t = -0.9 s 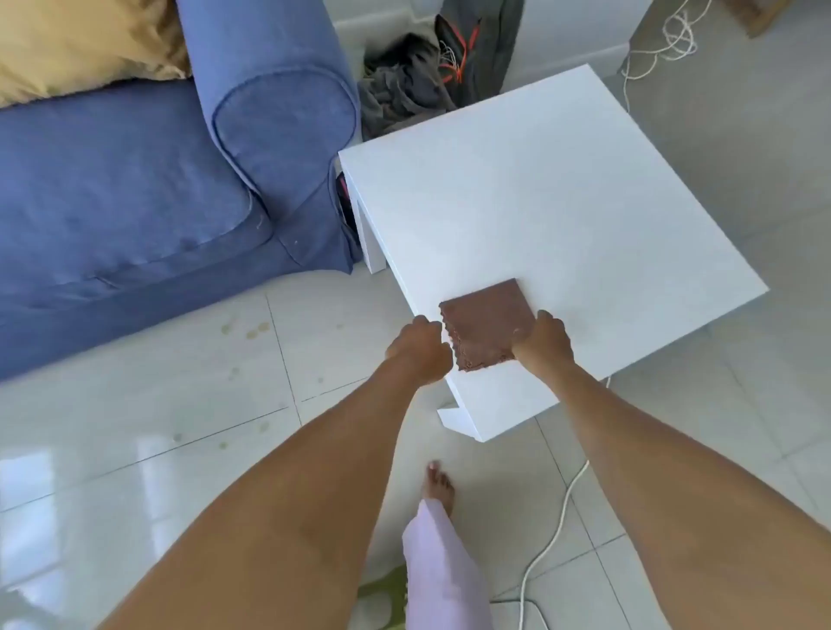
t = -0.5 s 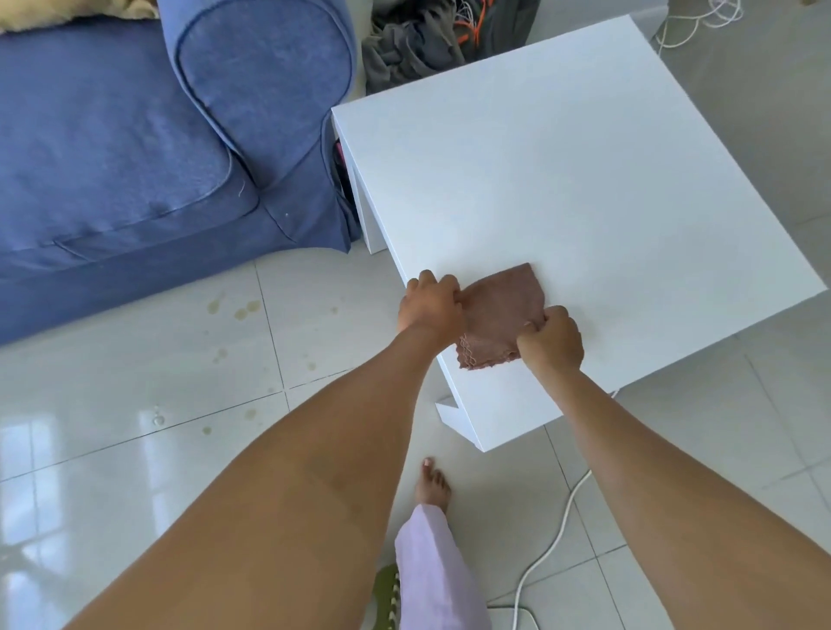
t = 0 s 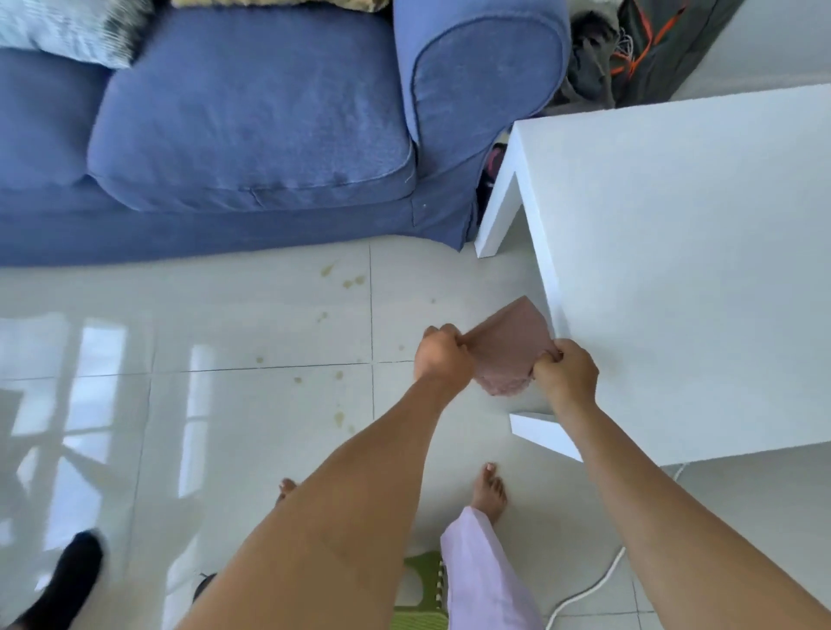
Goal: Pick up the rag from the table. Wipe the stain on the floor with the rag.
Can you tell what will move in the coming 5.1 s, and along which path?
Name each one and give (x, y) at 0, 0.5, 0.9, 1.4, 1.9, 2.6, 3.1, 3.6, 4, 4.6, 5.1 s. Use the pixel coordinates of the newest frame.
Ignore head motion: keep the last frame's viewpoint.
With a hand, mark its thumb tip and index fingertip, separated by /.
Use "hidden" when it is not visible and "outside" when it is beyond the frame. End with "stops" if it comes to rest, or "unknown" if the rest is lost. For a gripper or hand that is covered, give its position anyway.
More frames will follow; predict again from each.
brown folded rag: (505, 346) (352, 425) (363, 437) (351, 417) (291, 303) (314, 301) (395, 391) (376, 364) (470, 369) (412, 364) (415, 279)
left hand: (452, 345)/(457, 345) (313, 437)/(321, 433) (325, 431)/(318, 428) (256, 401)/(231, 398) (257, 402)/(232, 398) (254, 404)/(232, 398) (255, 404)/(236, 396) (319, 369)/(309, 350) (328, 359)/(314, 342) stops
right hand: (553, 361)/(553, 364) (384, 422)/(380, 426) (378, 434)/(390, 420) (343, 432)/(334, 420) (275, 315)/(273, 300) (297, 310)/(299, 292) (383, 406)/(380, 386) (359, 378)/(359, 359) (451, 372)/(464, 355) (402, 378)/(399, 361) (396, 279)/(404, 265)

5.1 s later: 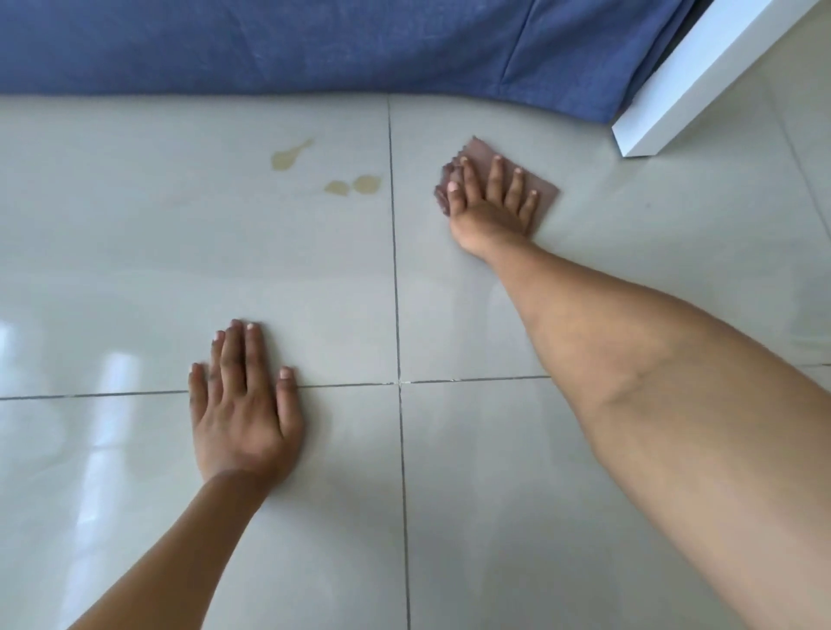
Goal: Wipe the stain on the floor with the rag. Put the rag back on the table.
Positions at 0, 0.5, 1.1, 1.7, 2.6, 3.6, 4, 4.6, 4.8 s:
brown folded rag: (495, 191) (349, 265) (163, 196) (510, 138) (575, 429) outside outside hidden hidden
left hand: (282, 371)/(246, 328) (277, 371)/(247, 329) (289, 382)/(259, 342) (279, 374)/(250, 335) (279, 369)/(245, 324) outside outside unknown
right hand: (454, 186)/(467, 160) (344, 295)/(319, 267) (106, 213)/(102, 183) (467, 133)/(494, 115) (552, 462)/(529, 405) outside/(457, 578) outside unknown

